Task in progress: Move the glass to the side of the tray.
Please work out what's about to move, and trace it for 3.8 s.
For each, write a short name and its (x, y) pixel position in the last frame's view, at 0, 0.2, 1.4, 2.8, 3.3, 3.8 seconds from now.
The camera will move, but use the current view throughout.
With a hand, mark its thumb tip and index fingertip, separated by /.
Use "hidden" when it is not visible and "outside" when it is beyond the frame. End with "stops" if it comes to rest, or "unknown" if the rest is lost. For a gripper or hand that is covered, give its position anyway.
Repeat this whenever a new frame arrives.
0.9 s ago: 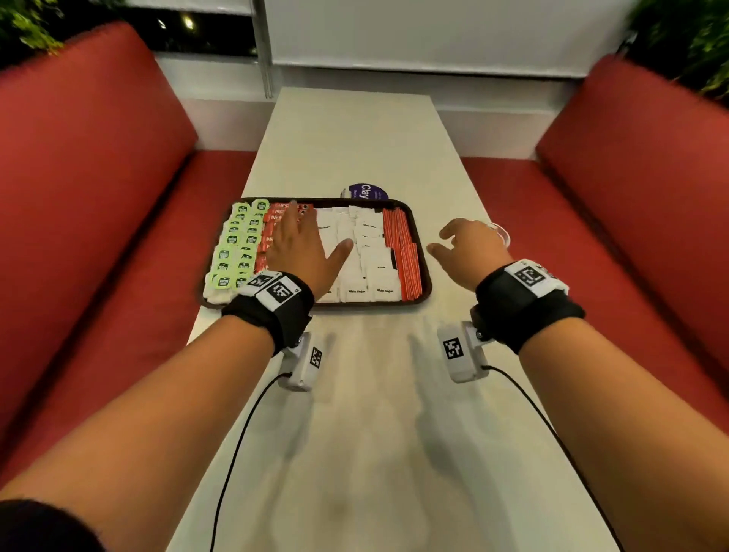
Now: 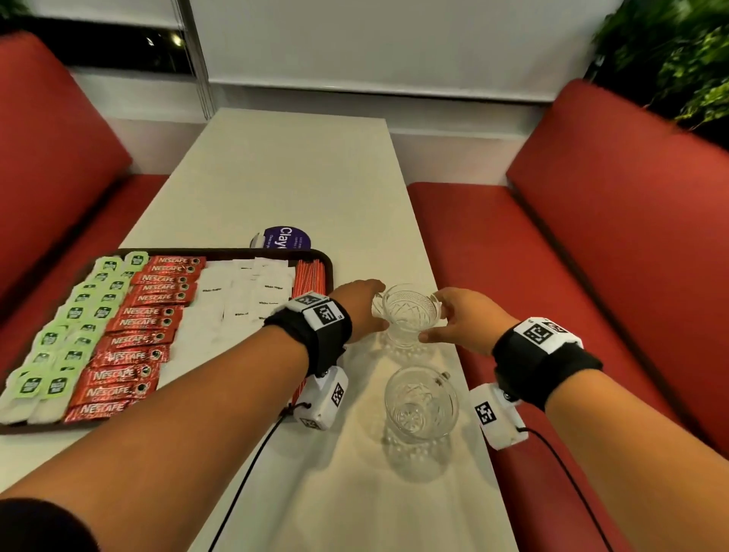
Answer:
clear glass cup: (408, 313) (400, 303) (358, 273) stops
clear glass cup: (420, 407) (420, 407) (420, 407) (365, 333) stops
left hand: (388, 321)/(381, 280) (371, 299)/(368, 283) (363, 286)/(341, 307) (342, 345)/(336, 308) (351, 355)/(342, 307) (350, 344)/(331, 304)
right hand: (418, 339)/(429, 307) (415, 322)/(421, 280) (428, 294)/(401, 276) (363, 374)/(374, 381) (371, 357)/(384, 334) (371, 356)/(387, 336)

